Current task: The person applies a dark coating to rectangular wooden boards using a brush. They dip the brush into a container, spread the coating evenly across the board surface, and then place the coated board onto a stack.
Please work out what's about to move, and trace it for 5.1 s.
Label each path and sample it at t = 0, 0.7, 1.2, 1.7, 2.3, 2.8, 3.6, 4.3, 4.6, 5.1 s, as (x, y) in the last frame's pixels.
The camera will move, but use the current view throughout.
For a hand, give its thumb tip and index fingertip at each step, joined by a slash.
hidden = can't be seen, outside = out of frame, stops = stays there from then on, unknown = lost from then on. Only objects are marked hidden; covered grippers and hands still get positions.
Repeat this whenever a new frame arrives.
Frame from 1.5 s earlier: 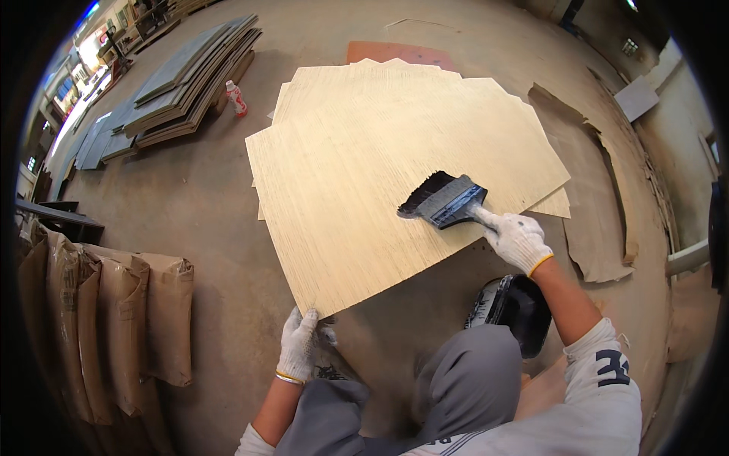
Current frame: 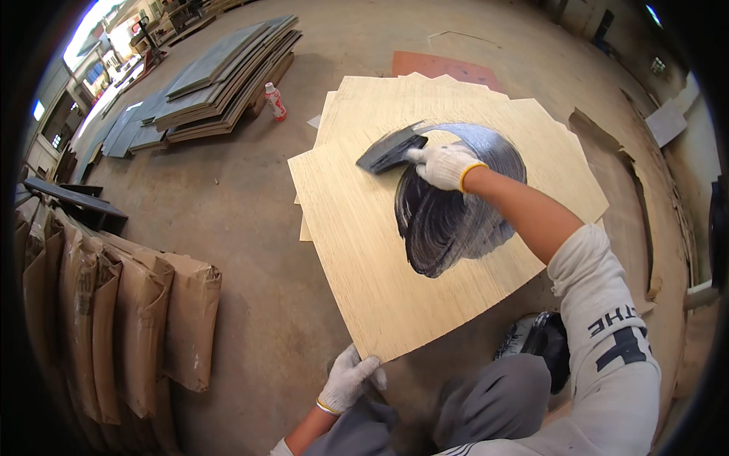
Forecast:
wide dark paint brush: (395, 150) (399, 132) (341, 143) (425, 125) (357, 164) (350, 166) (383, 268) (399, 302) (378, 269) (391, 310)
left hand: (376, 358)/(380, 345) (391, 353)/(394, 340) (396, 351)/(400, 338) (397, 350)/(402, 336) (394, 351)/(398, 333) (399, 351)/(405, 334) (364, 344)/(376, 328) (338, 337)/(372, 321) (334, 329)/(370, 312) (341, 327)/(373, 309)
right hand: (429, 166)/(419, 159) (423, 141)/(419, 139) (351, 158)/(355, 155) (446, 135)/(442, 131) (382, 176)/(376, 172) (376, 174)/(372, 173) (427, 284)/(412, 268) (446, 329)/(428, 302) (417, 296)/(404, 272) (433, 337)/(420, 311)

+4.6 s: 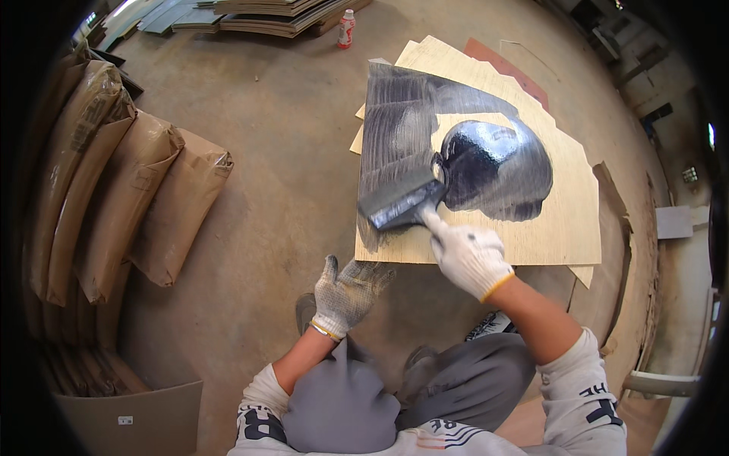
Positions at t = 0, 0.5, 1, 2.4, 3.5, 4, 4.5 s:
wide dark paint brush: (407, 203) (409, 246) (461, 245) (468, 241) (509, 243) (466, 132) (467, 162)
left hand: (331, 255)/(375, 247) (338, 255)/(378, 245) (335, 253)/(380, 247) (311, 251)/(341, 246) (283, 267)/(309, 262) (330, 278)/(327, 259) (350, 280)/(354, 251)
right hand: (437, 239)/(429, 214) (443, 282)/(436, 255) (497, 280)/(489, 256) (494, 279)/(491, 250) (520, 290)/(519, 255) (469, 158)/(469, 150) (492, 196)/(484, 181)

